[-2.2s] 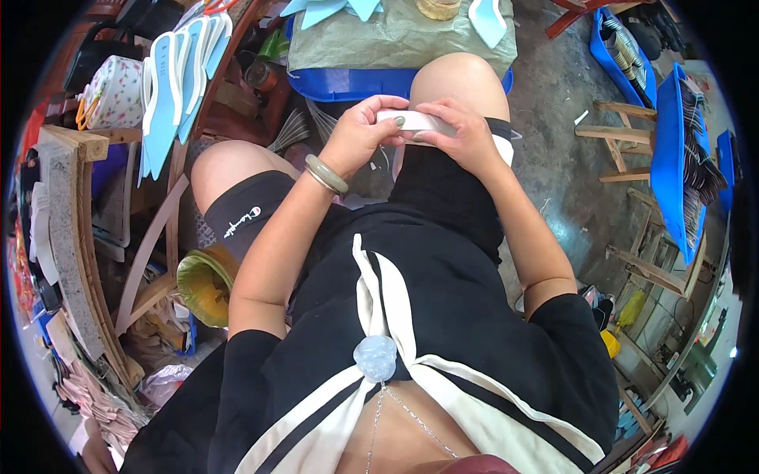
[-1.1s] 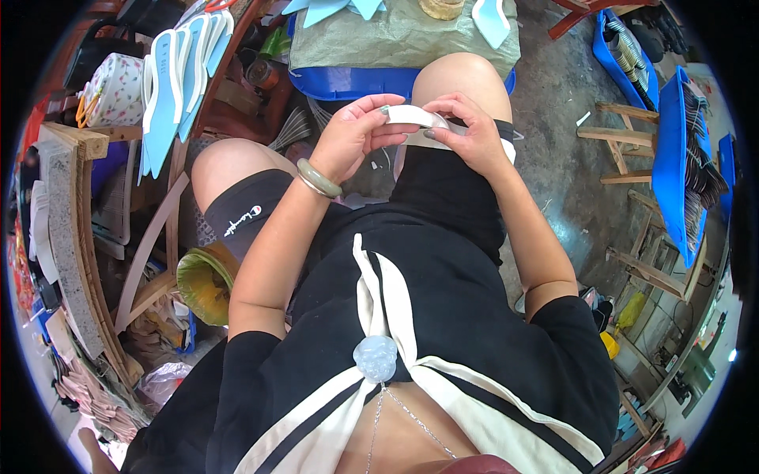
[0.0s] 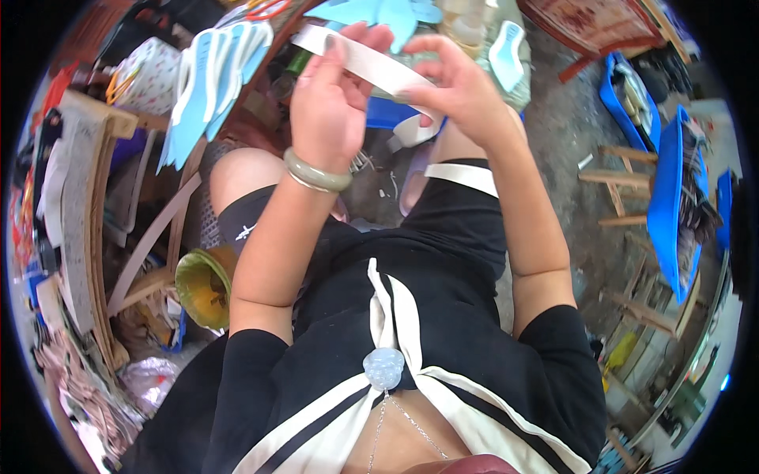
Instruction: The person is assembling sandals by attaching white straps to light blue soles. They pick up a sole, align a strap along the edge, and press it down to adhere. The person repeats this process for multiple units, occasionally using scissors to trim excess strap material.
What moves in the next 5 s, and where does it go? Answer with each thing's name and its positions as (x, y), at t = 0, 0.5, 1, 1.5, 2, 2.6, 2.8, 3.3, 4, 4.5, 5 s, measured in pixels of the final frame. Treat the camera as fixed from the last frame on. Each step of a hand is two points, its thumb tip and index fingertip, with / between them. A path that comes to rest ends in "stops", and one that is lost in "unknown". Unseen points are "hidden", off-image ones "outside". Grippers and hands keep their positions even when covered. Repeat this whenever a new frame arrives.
light blue sole: hidden (391, 6) (391, 6) outside outside (312, 112) (321, 104) (321, 115) (327, 115) (329, 118) (333, 119)
white strap: (385, 73) (302, 75) (424, 116) (429, 78) (426, 86) (394, 168) (392, 181) (390, 127) (394, 127) (402, 125) (392, 125)
left hand: (334, 39)/(362, 28) (265, 55)/(283, 38) (366, 62)/(359, 42) (384, 34)/(398, 19) outside (252, 47)/(282, 25) (241, 88)/(313, 41) (295, 87)/(317, 80) (304, 97)/(324, 86) (307, 100)/(324, 88) (313, 112)/(329, 96)
right hand: (403, 92)/(405, 60) (437, 96)/(427, 91) (435, 55)/(419, 54) (419, 26)/(412, 28) (413, 31)/(409, 34) (385, 144)/(369, 157) (374, 162)/(361, 170) (382, 89)/(374, 75) (386, 93)/(378, 88) (413, 91)/(401, 85) (389, 106)/(382, 101)

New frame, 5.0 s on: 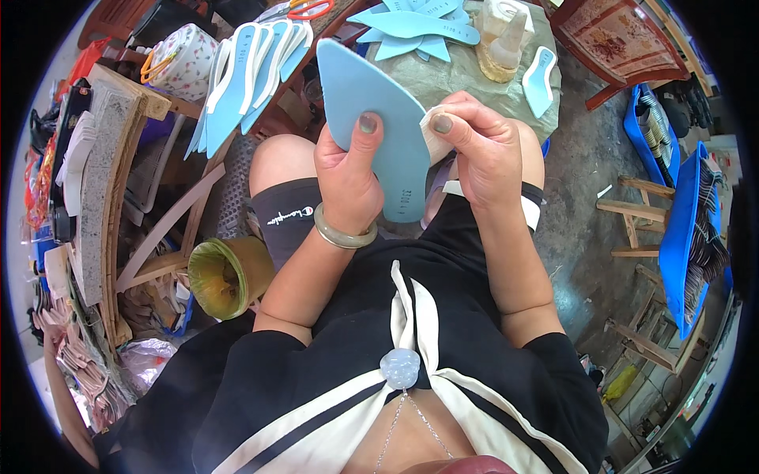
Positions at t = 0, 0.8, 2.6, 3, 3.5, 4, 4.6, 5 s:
light blue sole: (387, 130) (353, 126) (348, 138) (300, 124) (298, 130) (336, 84) (361, 97) (378, 119)
white strap: (436, 142) (406, 127) (381, 170) (401, 147) (386, 161) (419, 150) (441, 165) (474, 164)
left hand: (363, 118)/(378, 105) (325, 105)/(355, 61) (351, 168)/(392, 138) (338, 118)/(360, 91) (309, 123)/(340, 87) (340, 76)/(386, 53) (353, 92)/(400, 50) (398, 122)/(424, 122)
right hand: (436, 124)/(429, 118) (415, 115)/(398, 107) (363, 109)/(363, 102) (422, 144)/(408, 128) (405, 174)/(400, 167) (443, 181)/(443, 163) (457, 193)/(457, 174) (459, 169)/(466, 147)

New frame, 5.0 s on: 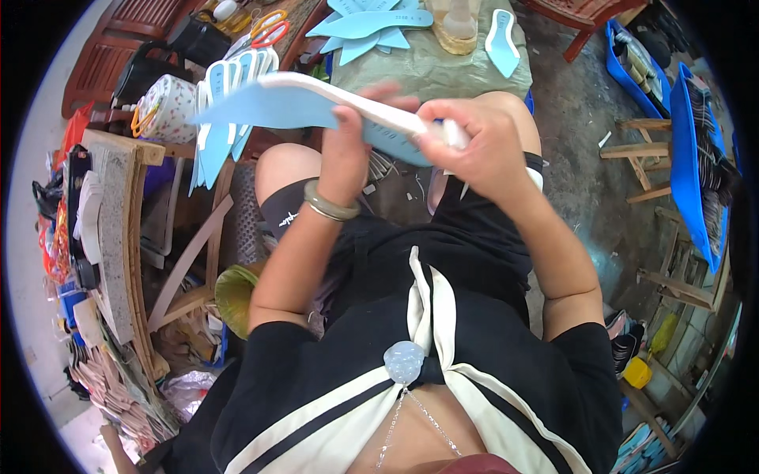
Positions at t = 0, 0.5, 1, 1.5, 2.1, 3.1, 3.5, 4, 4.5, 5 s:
light blue sole: (326, 110) (400, 144) (360, 181) (350, 142) (348, 160) (347, 148) (338, 148) (335, 150) (352, 143) (357, 138)
white strap: (439, 130) (399, 124) (389, 99) (305, 70) (287, 91) (259, 74) (249, 64) (244, 64) (271, 63) (292, 77)
left hand: (355, 110)/(387, 105) (391, 159)/(383, 142) (398, 141)/(401, 122) (322, 94)/(337, 67) (336, 116)/(352, 102) (334, 123)/(354, 114) (325, 123)/(347, 116) (322, 125)/(342, 117) (344, 107)/(357, 106) (346, 94)/(361, 93)
right hand: (422, 138)/(426, 116) (411, 117)/(396, 101) (431, 82)/(425, 62) (379, 96)/(371, 75) (358, 141)/(358, 126) (410, 128)/(399, 131) (401, 132)/(393, 129) (396, 137)/(390, 142) (391, 138)/(387, 146) (388, 153)/(381, 159)

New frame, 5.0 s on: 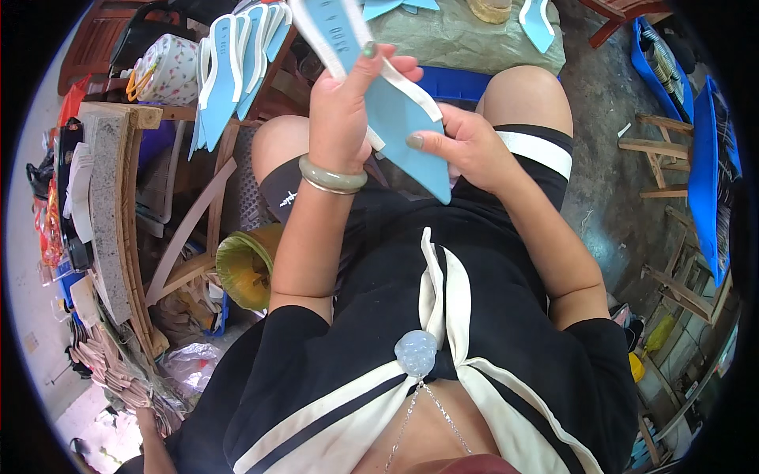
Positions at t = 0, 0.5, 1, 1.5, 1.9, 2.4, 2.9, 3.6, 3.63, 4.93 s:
light blue sole: (385, 98) (395, 98) (373, 134) (420, 121) (411, 113) (391, 90) (387, 81) (433, 76) (435, 77) (536, 34)
white strap: (311, 26) (334, 26) (434, 35) (431, 8) (428, 9) (489, 63) (487, 63) (478, 22) (482, 24) hidden
left hand: (378, 47)/(391, 49) (391, 46)/(405, 49) (430, 73)/(424, 102) (438, 35)/(457, 79) (407, 9)/(445, 60) (411, 121)/(405, 90) (393, 99)/(400, 60) (446, 92)/(425, 73) (447, 94)/(427, 74) (462, 150)/(467, 138)
right hand: (421, 117)/(410, 124) (422, 110)/(409, 134) (452, 23)/(429, 35) (448, 17)/(433, 8) (443, 29)/(424, 10) (475, 85)/(442, 33) (486, 46)/(449, 30) (453, 33)/(470, 7) (455, 34)/(469, 6) (559, 41)/(557, 46)

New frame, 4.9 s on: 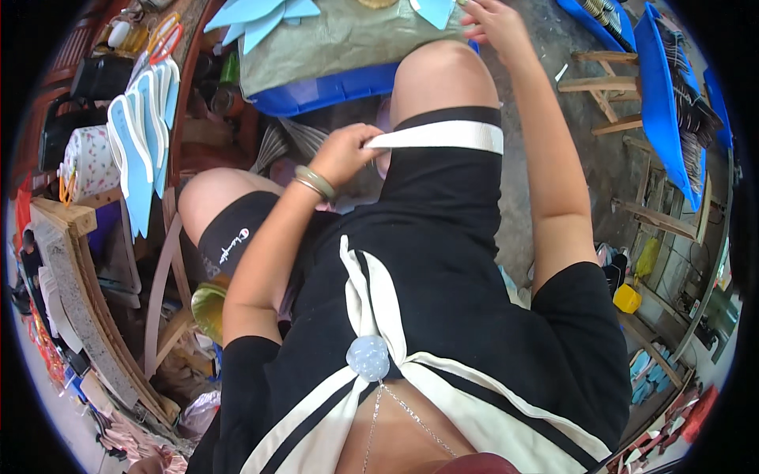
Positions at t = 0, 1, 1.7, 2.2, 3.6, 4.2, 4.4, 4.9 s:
white strap: (433, 136) (375, 121) (385, 142) (383, 142) (396, 139) (388, 141) (391, 137) (373, 151)
white strap: (457, 135) (467, 146) (478, 145) (477, 147) (441, 118) (428, 112) (433, 111) (448, 105)
clear plastic backing strip: hidden hidden hidden hidden (500, 108) (565, 171) (589, 154) hidden
left hand: (379, 153)/(381, 139) (348, 118)/(352, 101) (362, 127)/(365, 118) (368, 127)/(370, 119) (318, 76)/(318, 76) (312, 81)/(313, 80) (314, 77)/(316, 77) (287, 107)/(287, 107)
right hand: (460, 5)/(460, 11) (382, 127)/(378, 117) (380, 123)/(374, 112) (381, 122)/(378, 115) (495, 144)/(494, 118) (558, 168)/(564, 153) (486, 114)/(488, 90) (505, 105)/(504, 88)

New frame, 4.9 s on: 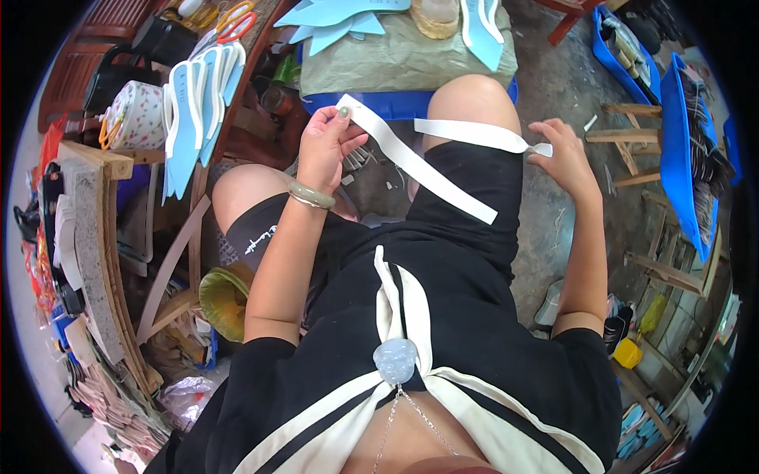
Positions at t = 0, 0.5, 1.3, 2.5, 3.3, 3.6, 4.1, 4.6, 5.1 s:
light blue sole: (340, 8) (340, 8) (340, 8) (349, 13) (368, 34) (362, 48) (301, 133) (263, 115) (297, 100)
white strap: (415, 166) (393, 172) (380, 149) (375, 152) (443, 105) (442, 113) (448, 111) (399, 143) (403, 133)
left hand: (345, 111)/(345, 111) (361, 117)/(359, 113) (338, 235)/(339, 237) (350, 26)/outside (366, 30)/(363, 35) (361, 45)/(368, 50) (292, 146)/(307, 134) (176, 168)/(236, 89) (257, 91)/(279, 74)
right hand: (537, 142)/(537, 127) (375, 119)/(377, 114) (410, 71)/(386, 60) (389, 151)/(379, 151) (446, 100)/(439, 98) (448, 94)/(441, 93) (429, 66)/(418, 71) (386, 111)/(377, 111) (402, 99)/(393, 85)

